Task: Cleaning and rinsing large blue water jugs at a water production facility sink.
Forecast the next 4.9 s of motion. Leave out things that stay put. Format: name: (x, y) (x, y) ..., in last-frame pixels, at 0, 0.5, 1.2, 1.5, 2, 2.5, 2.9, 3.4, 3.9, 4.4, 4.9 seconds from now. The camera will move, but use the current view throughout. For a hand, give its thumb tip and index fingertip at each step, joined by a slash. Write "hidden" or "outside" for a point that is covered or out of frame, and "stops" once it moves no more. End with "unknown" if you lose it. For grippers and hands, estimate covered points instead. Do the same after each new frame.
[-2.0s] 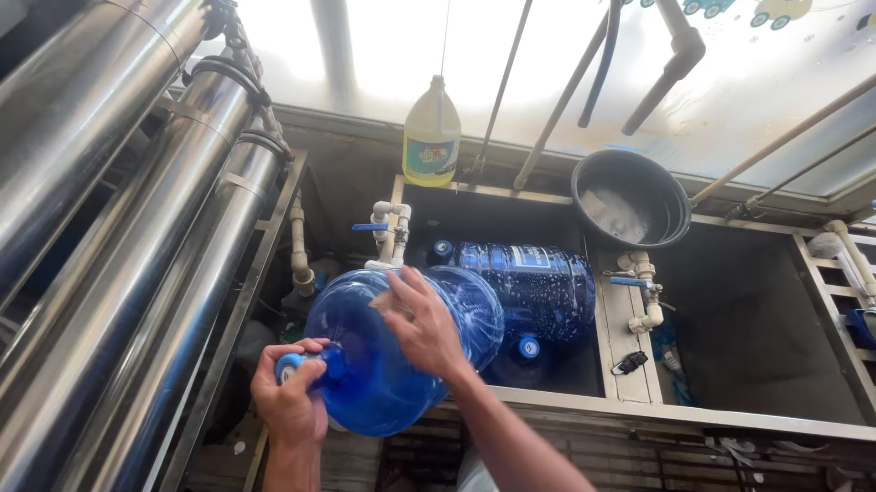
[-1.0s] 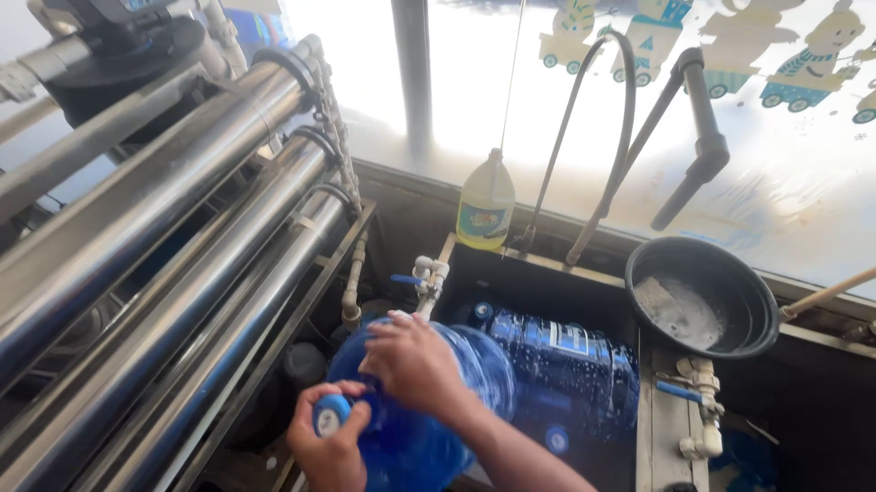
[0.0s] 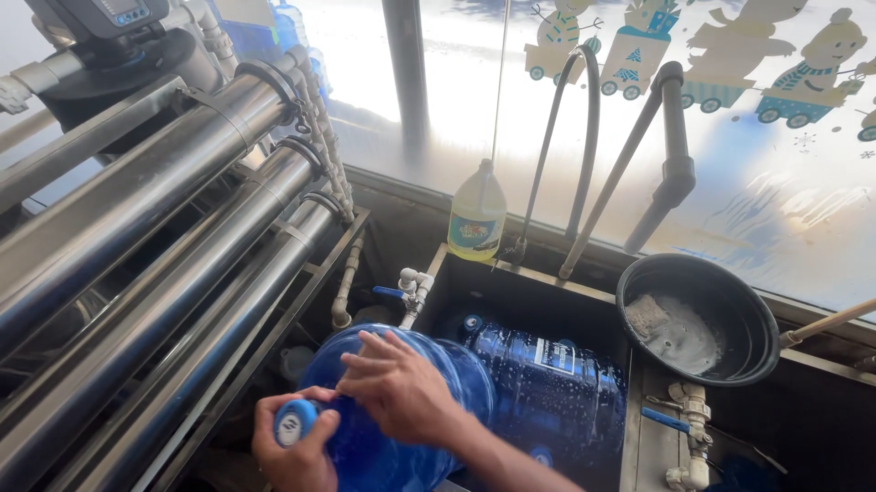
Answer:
large blue water jug: (383, 410) (358, 409) (354, 415) (342, 412) (332, 426) (337, 413) (312, 426) (320, 409) (287, 423) (341, 403) (402, 394)
left hand: (338, 410)/(300, 402) (247, 382)/(222, 384) (297, 406)/(267, 387) (223, 378)/(192, 387) (294, 422)/(264, 398) (220, 380)/(188, 383) (256, 423)/(228, 399) (217, 372)/(193, 373) (211, 442)/(197, 409) (220, 369)/(202, 357) (277, 443)/(287, 381)
right hand: (355, 393)/(332, 392) (468, 366)/(473, 350) (394, 330)/(380, 317) (442, 402)/(465, 374) (347, 338)/(341, 318) (339, 420)/(372, 377) (328, 334)/(324, 319) (311, 422)/(339, 380) (366, 344)/(373, 329) (484, 451)/(487, 439) (546, 426)/(535, 415)

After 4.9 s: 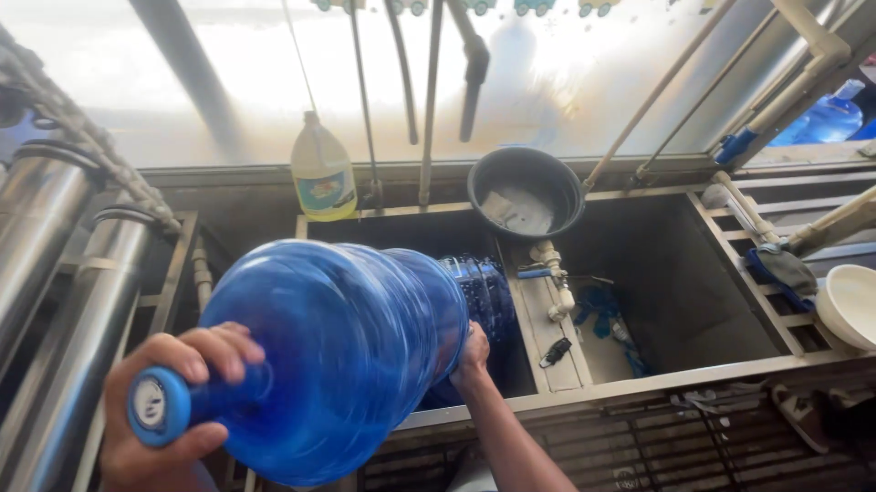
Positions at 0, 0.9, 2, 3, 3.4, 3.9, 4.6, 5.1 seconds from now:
large blue water jug: (328, 355) (365, 269) (381, 226) hidden hidden hidden hidden hidden
beige scrubbing pad: hidden (482, 301) (437, 301) outside outside outside outside outside
left hand: (219, 441)/(198, 379) (220, 251)/(220, 248) (280, 217)/(253, 225) outside outside outside outside outside
right hand: (462, 326)/(451, 322) (495, 279)/(482, 275) (455, 281)/(439, 284) outside outside outside outside outside

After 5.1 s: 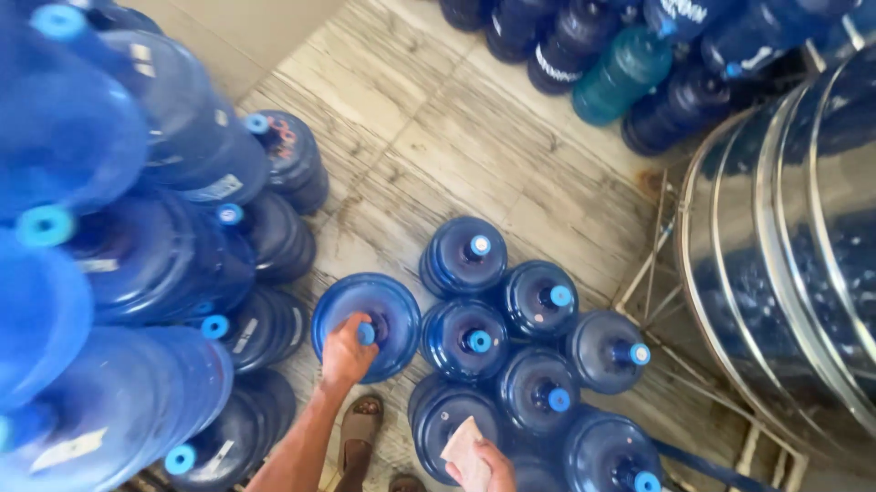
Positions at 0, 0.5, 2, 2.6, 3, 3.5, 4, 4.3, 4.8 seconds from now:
beige scrubbing pad: (465, 448) (454, 475) hidden hidden hidden outside outside hidden hidden
blue water jug with white logo: (365, 328) outside hidden outside outside outside outside outside outside
left hand: (373, 347)/(369, 320) outside unknown
right hand: (475, 445)/(475, 440) (463, 455)/(445, 434) unknown

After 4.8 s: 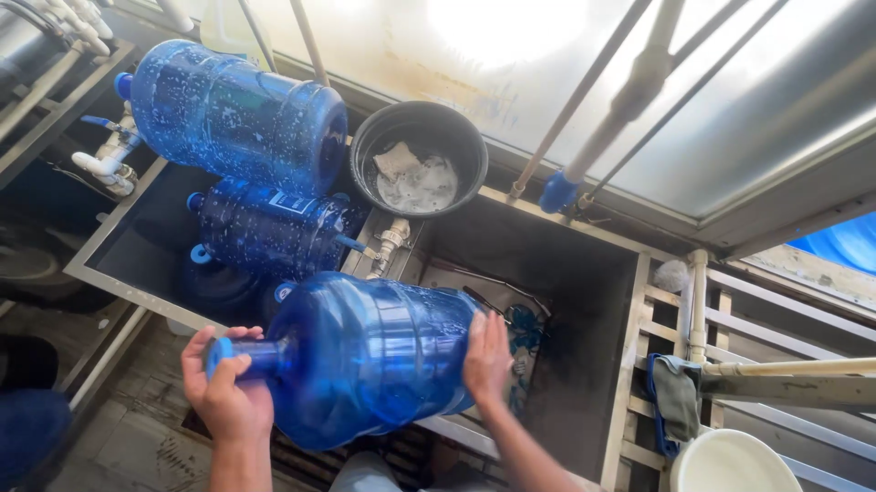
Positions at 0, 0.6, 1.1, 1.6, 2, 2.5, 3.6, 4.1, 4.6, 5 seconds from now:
blue water jug with white logo: (372, 358) (372, 375) (387, 362) (352, 371) (365, 372) (350, 376) (357, 363) (347, 376) (364, 385) (346, 373)
left hand: (247, 360)/(212, 336) (262, 380)/(229, 352) (314, 325)/(272, 318) (230, 357)/(200, 344) (299, 349)/(263, 338) (214, 376)/(186, 355) (225, 342)/(210, 340) (216, 385)/(195, 362) (333, 383)/(303, 353) (221, 385)/(197, 358)
right hand: (478, 329)/(487, 314) (458, 311)/(444, 290) (370, 336)/(392, 300) (462, 323)/(459, 303) (339, 358)/(340, 319) (469, 339)/(477, 313) (331, 378)/(346, 332) (466, 340)/(474, 317) (340, 347)/(323, 321) (470, 338)/(468, 320)

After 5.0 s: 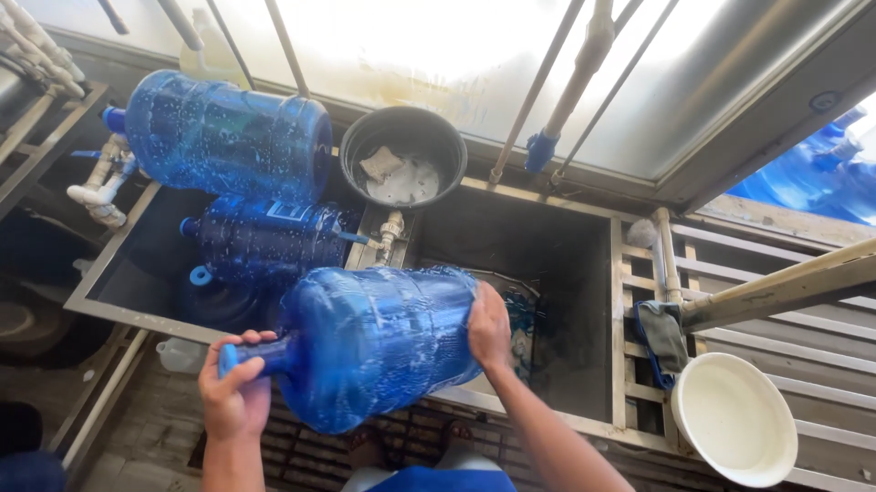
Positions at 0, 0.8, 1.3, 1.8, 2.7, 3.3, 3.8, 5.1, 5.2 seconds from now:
beige scrubbing pad: hidden hidden hidden hidden (250, 289) (300, 358) (253, 467) outside outside
blue water jug with white logo: (376, 344) (404, 320) (330, 366) (199, 333) (215, 289) (211, 277) stops
left hand: (266, 366)/(240, 345) (396, 341)/(360, 299) (162, 389)/(121, 388) outside/(13, 295) (76, 263)/(93, 270) (137, 428)/(154, 418) outside outside outside
right hand: (478, 309)/(473, 293) (499, 319)/(501, 319) (468, 304)/(452, 317) (283, 311)/(295, 298) (209, 278)/(259, 269) (273, 350)/(282, 348) (216, 458)/(226, 465) outside outside

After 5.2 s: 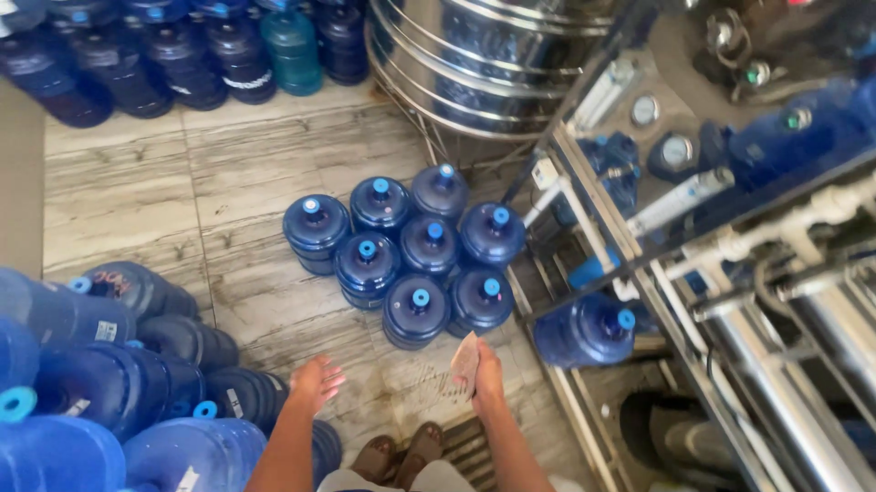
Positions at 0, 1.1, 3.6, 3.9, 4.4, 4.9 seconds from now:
beige scrubbing pad: (465, 364) (403, 276) hidden outside outside hidden
blue water jug with white-labelled cap: (318, 232) (318, 232) (507, 266) (579, 358) outside outside
blue water jug with printed neck seal: (368, 268) (368, 268) outside outside outside outside
left hand: (327, 361)/(333, 363) (349, 300)/(349, 303) (566, 238)/(574, 227) (671, 353)/(687, 347) outside outside
right hand: (479, 342)/(466, 348) (402, 267)/(402, 271) outside outside outside unknown

